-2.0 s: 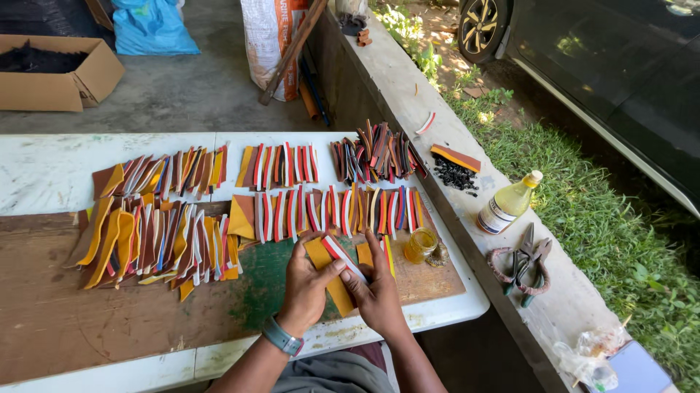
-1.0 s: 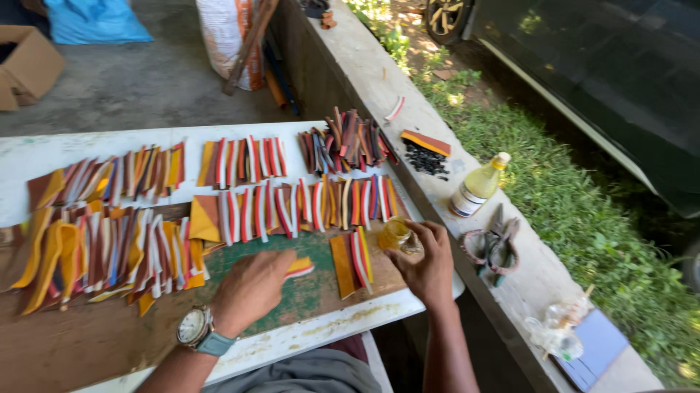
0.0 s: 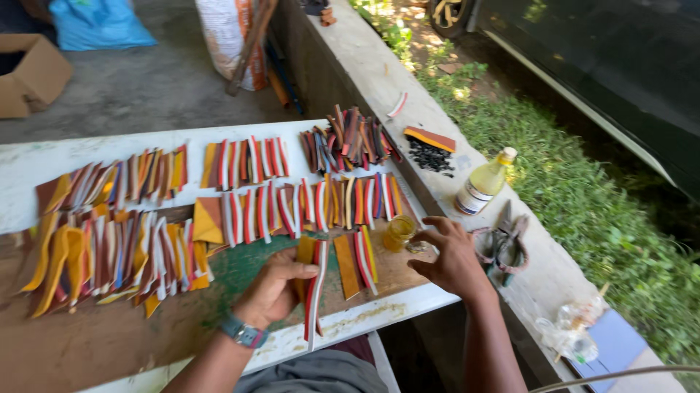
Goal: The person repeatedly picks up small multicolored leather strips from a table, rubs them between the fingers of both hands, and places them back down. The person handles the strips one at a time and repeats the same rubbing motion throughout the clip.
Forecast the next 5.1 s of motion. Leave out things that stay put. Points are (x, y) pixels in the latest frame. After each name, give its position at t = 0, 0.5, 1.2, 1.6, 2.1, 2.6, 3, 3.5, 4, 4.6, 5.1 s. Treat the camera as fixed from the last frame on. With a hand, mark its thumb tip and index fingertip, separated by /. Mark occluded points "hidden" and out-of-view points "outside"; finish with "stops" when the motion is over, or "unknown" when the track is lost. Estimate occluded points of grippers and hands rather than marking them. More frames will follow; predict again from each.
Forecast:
yellow, brown, red and white leather strip bundle: (312, 284) (327, 296) (314, 292) (318, 292) (323, 287) (327, 294) (323, 292) (313, 265) (314, 280) (307, 263) (308, 264)
left hand: (313, 267)/(319, 257) (330, 284)/(341, 270) (314, 276)/(322, 261) (319, 278)/(326, 270) (324, 273)/(330, 266) (328, 278)/(339, 267) (323, 276)/(332, 261) (315, 255)/(320, 236) (314, 282)/(319, 257) (311, 264)/(309, 236) (323, 275)/(320, 249)
right hand: (409, 265)/(411, 240) (358, 304)/(360, 249) (367, 308)/(362, 271) (411, 255)/(406, 225) (415, 268)/(415, 242) (358, 323)/(350, 266) (347, 323)/(342, 273) (334, 296)/(363, 250) (332, 328)/(335, 271) (326, 307)/(349, 274) (341, 284)/(363, 253)

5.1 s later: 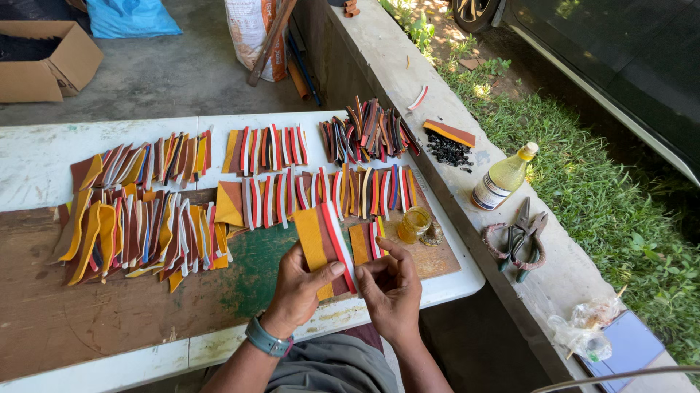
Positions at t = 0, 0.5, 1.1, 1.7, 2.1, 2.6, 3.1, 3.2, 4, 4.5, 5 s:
yellow, brown, red and white leather strip bundle: (325, 250) (316, 257) (320, 259) (322, 266) (324, 271) (310, 256) (306, 256) (305, 254) (312, 248) (304, 248) (305, 248)
left hand: (340, 262)/(337, 236) (323, 266)/(324, 244) (321, 268)/(328, 249) (324, 277)/(330, 260) (324, 283)/(332, 266) (319, 269)/(319, 248) (318, 271)/(317, 250) (320, 269)/(316, 250) (324, 272)/(323, 248) (323, 275)/(322, 257) (318, 275)/(321, 259)
right hand: (356, 272)/(378, 242) (416, 236)/(418, 219) (392, 268)/(393, 234) (354, 316)/(350, 264) (360, 304)/(353, 249) (337, 304)/(365, 273) (338, 310)/(370, 264) (334, 306)/(363, 259) (336, 297)/(356, 255) (341, 296)/(363, 258) (354, 303)/(331, 273)

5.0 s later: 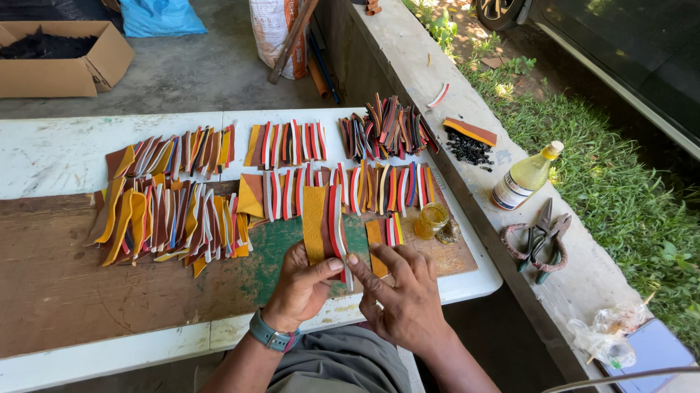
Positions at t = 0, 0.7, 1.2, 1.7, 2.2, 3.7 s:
yellow, brown, red and white leather strip bundle: (326, 234) (325, 231) (319, 233) (322, 243) (333, 256) (373, 248)
left hand: (338, 260)/(341, 246) (334, 265)/(340, 248) (329, 265)/(333, 243) (336, 266)/(333, 248) (322, 249)/(329, 238) (346, 243)/(342, 232)
right hand: (372, 289)/(351, 258) (364, 317)/(359, 286) (352, 348)/(346, 307) (370, 281)/(390, 231) (358, 285)/(389, 247) (385, 309)/(409, 272)

